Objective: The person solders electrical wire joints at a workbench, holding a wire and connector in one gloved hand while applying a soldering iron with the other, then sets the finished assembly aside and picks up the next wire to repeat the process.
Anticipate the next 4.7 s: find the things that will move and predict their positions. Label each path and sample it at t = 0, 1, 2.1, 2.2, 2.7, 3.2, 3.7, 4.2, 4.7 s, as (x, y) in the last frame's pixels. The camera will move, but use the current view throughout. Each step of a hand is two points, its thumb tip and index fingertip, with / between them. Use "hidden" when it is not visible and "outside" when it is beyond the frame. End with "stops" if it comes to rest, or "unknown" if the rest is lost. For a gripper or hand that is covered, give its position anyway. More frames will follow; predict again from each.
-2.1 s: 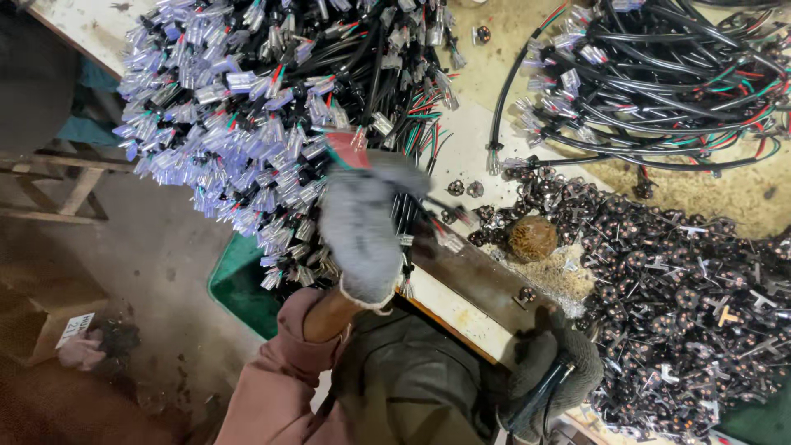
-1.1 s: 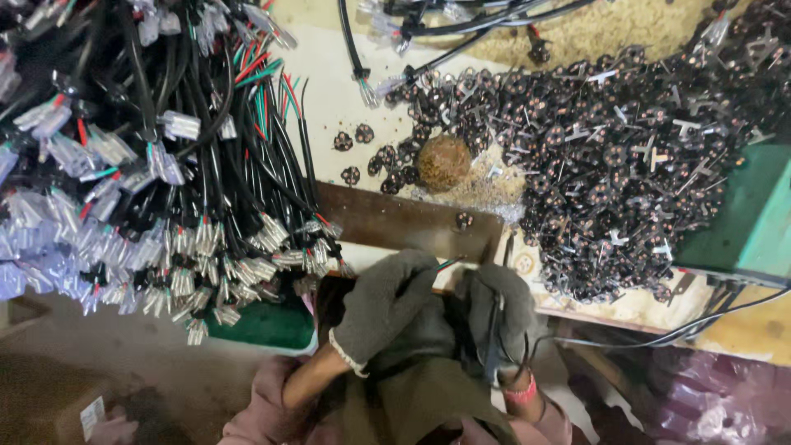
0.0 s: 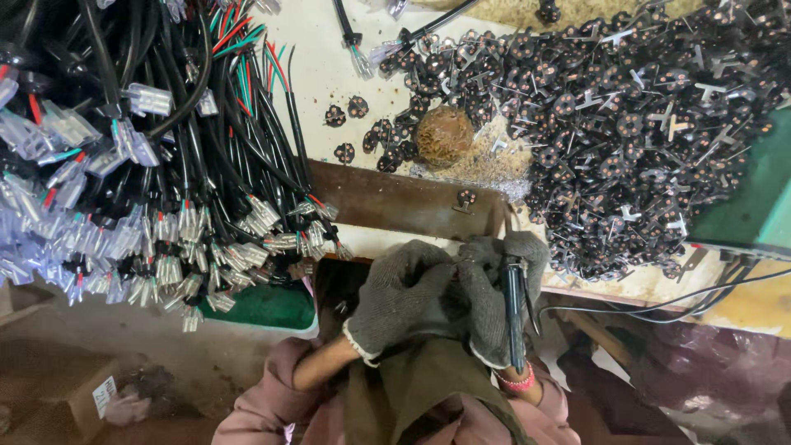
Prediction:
blue-handled soldering iron: (514, 303) (479, 275) (495, 293) (497, 294) (500, 288) (501, 297) (495, 293) (494, 301) (526, 296)
black cable with red and green wires: (452, 261) (433, 224) (440, 224) (441, 225) (443, 222) (445, 227) (446, 226) (444, 223) (438, 231)
small black round connector: (466, 198) (451, 217) (445, 214) (445, 216) (446, 215) (449, 217) (449, 217) (448, 215) (442, 224)
left hand: (444, 269)/(444, 262) (425, 234)/(422, 219) (444, 236)/(440, 227) (444, 240)/(443, 228) (443, 231)/(441, 220) (444, 239)/(445, 225) (443, 238)/(441, 232) (442, 240)/(438, 237) (436, 243)/(440, 226)
right hand: (463, 265)/(505, 247) (445, 235)/(473, 220) (470, 272)/(476, 254) (471, 270)/(478, 253) (472, 265)/(478, 249) (472, 276)/(481, 258) (469, 273)/(475, 254) (465, 280)/(474, 263) (508, 278)/(512, 275)

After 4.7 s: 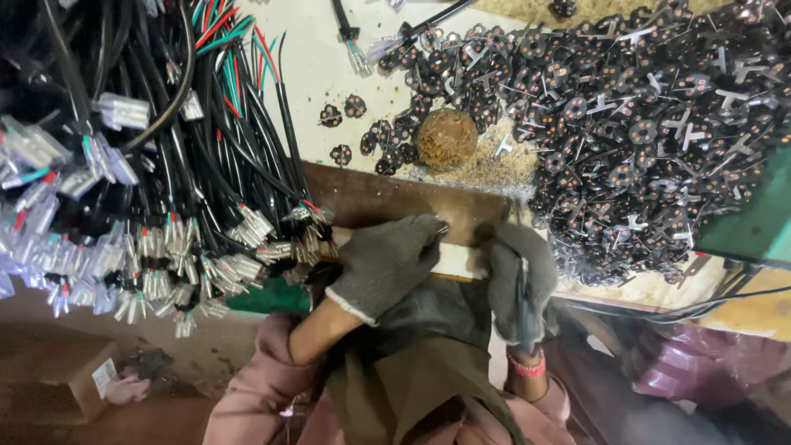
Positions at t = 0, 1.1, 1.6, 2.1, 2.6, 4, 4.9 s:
blue-handled soldering iron: (524, 290) (516, 310) (508, 303) (516, 301) (529, 290) (491, 292) (491, 288)
black cable with red and green wires: (438, 232) (449, 233) (444, 254) (450, 261) (459, 258) (451, 254) (451, 233)
left hand: (435, 245)/(440, 227) (448, 245)/(439, 234) (436, 264)/(441, 258) (437, 269)/(437, 258) (447, 269)/(445, 261) (438, 260)/(441, 246) (446, 249)/(441, 228)
right hand: (506, 272)/(510, 269) (462, 265)/(504, 252) (462, 272)/(509, 250) (461, 280)/(505, 244) (471, 267)/(515, 239) (461, 246)/(472, 228) (452, 250)/(475, 227)

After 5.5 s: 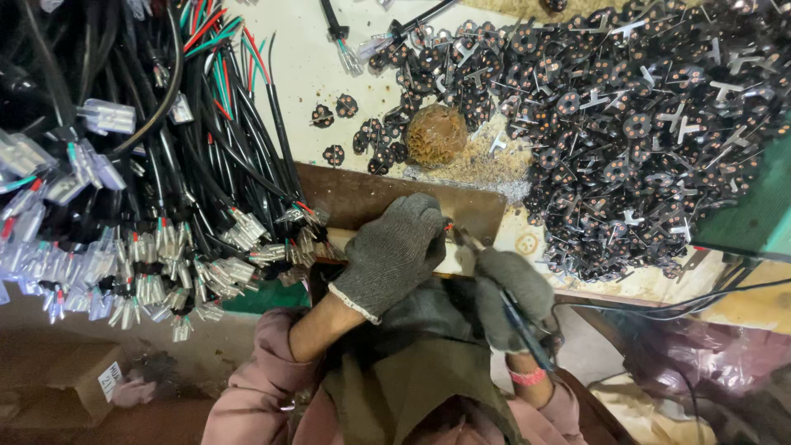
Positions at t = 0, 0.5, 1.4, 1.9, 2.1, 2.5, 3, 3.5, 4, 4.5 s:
blue-handled soldering iron: (507, 300) (481, 309) (492, 306) (481, 309) (485, 306) (486, 306) (487, 309) (535, 306) (527, 206) (523, 202)
black cable with red and green wires: (446, 227) (446, 230) (446, 232) (444, 230) (443, 233) (446, 233) (447, 233) (446, 228) (422, 224) (423, 220)
small black round connector: (449, 225) (449, 226) (450, 229) (448, 228) (446, 229) (448, 228) (451, 230) (450, 225) (426, 219) (428, 217)
left hand: (441, 237)/(436, 222) (443, 248)/(441, 230) (441, 240)/(439, 226) (441, 248)/(440, 229) (439, 251)/(439, 233) (439, 248)/(441, 228) (443, 261)/(441, 236) (444, 238)/(440, 230) (419, 233)/(417, 222) (417, 224)/(419, 220)
right hand: (482, 282)/(489, 266) (453, 290)/(467, 267) (462, 285)/(476, 268) (454, 289)/(465, 272) (456, 288)/(466, 272) (457, 289)/(467, 268) (461, 284)/(470, 268) (486, 270)/(499, 260) (515, 156)/(534, 144) (514, 154)/(538, 131)

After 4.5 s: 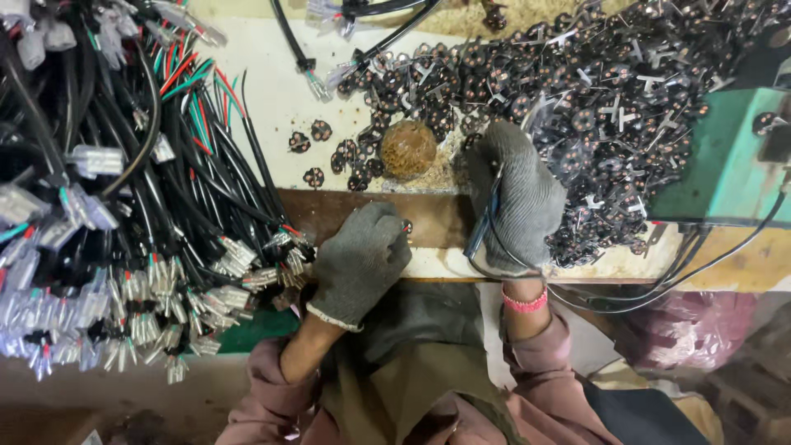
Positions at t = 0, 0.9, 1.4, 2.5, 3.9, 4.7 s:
blue-handled soldering iron: (492, 200) (487, 264) (518, 289) (498, 310) (501, 298) (489, 306)
black cable with red and green wires: (260, 161) (260, 161) (260, 161) (260, 161) (424, 267) (424, 269)
left hand: (398, 234)/(399, 230) (398, 234)/(396, 232) (398, 238)/(395, 237) (392, 332)/(390, 307) (418, 282)/(413, 276) (412, 283)/(412, 267)
right hand: (477, 158)/(495, 134) (461, 229)/(468, 210) (474, 244)/(486, 230) (492, 249)/(485, 234) (450, 276)/(445, 268) (434, 296)/(471, 259)

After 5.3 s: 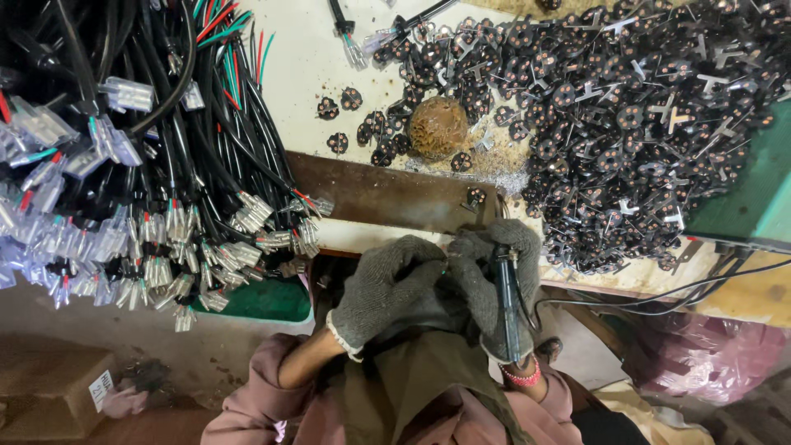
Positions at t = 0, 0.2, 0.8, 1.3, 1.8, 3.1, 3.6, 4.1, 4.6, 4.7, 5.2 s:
blue-handled soldering iron: (506, 290) (505, 299) (509, 294) (506, 266) (486, 272) (484, 293) (488, 289) (484, 295) (478, 294) (487, 289) (487, 297)
black cable with red and green wires: (445, 262) (447, 259) (445, 257) (411, 193) (430, 221) (440, 218) (440, 214) (443, 216) stops
small black round connector: (475, 197) (475, 197) (475, 197) (475, 197) (445, 210) (445, 209) (445, 206) (447, 209) (445, 209) (446, 209) (449, 214)
left hand: (433, 269)/(435, 259) (441, 271)/(439, 264) (434, 277)/(435, 263) (413, 195)/(401, 197) (426, 228)/(419, 220) (440, 230)/(440, 210) (437, 225)/(436, 219) (442, 232)/(440, 219) (444, 236)/(439, 219) (438, 228)/(437, 221) (440, 239)/(436, 226)
right hand: (459, 259)/(495, 231) (462, 254)/(494, 238) (460, 259)/(495, 234) (472, 232)/(510, 224) (450, 231)/(481, 223) (467, 269)/(473, 252) (463, 272)/(472, 256) (461, 270)/(471, 254) (454, 270)/(464, 253) (461, 266)/(469, 249) (460, 268)/(473, 254)

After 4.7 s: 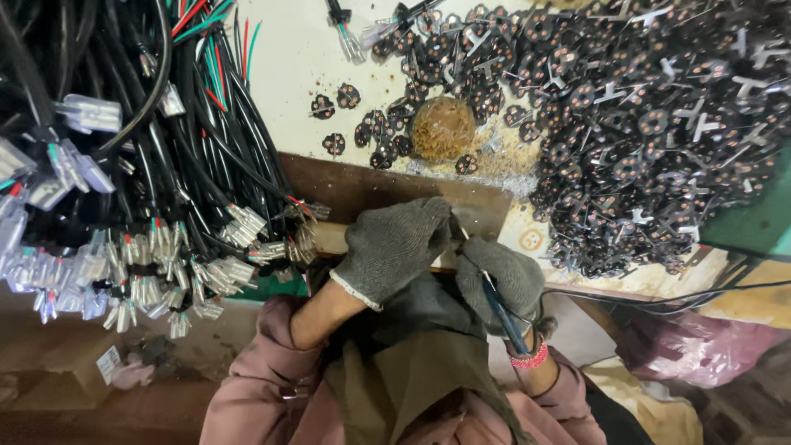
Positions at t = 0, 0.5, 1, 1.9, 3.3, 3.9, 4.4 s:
blue-handled soldering iron: (489, 290) (489, 297) (504, 292) (516, 274) (519, 290) (511, 310) (508, 294)
black cable with red and green wires: (445, 215) (447, 219) (446, 214) (448, 223) (451, 244) (438, 227) (395, 129)
small black round connector: (450, 210) (452, 214) (451, 211) (454, 219) (453, 230) (431, 211) (381, 109)
left hand: (440, 227)/(439, 220) (442, 236)/(438, 223) (438, 219)/(434, 217) (449, 231)/(441, 225) (441, 256)/(444, 241) (430, 229)/(428, 220) (406, 142)/(400, 139)
right hand: (463, 265)/(472, 249) (462, 266)/(476, 254) (472, 265)/(483, 251) (492, 243)/(501, 229) (463, 255)/(507, 237) (477, 255)/(523, 260) (475, 242)/(509, 238)

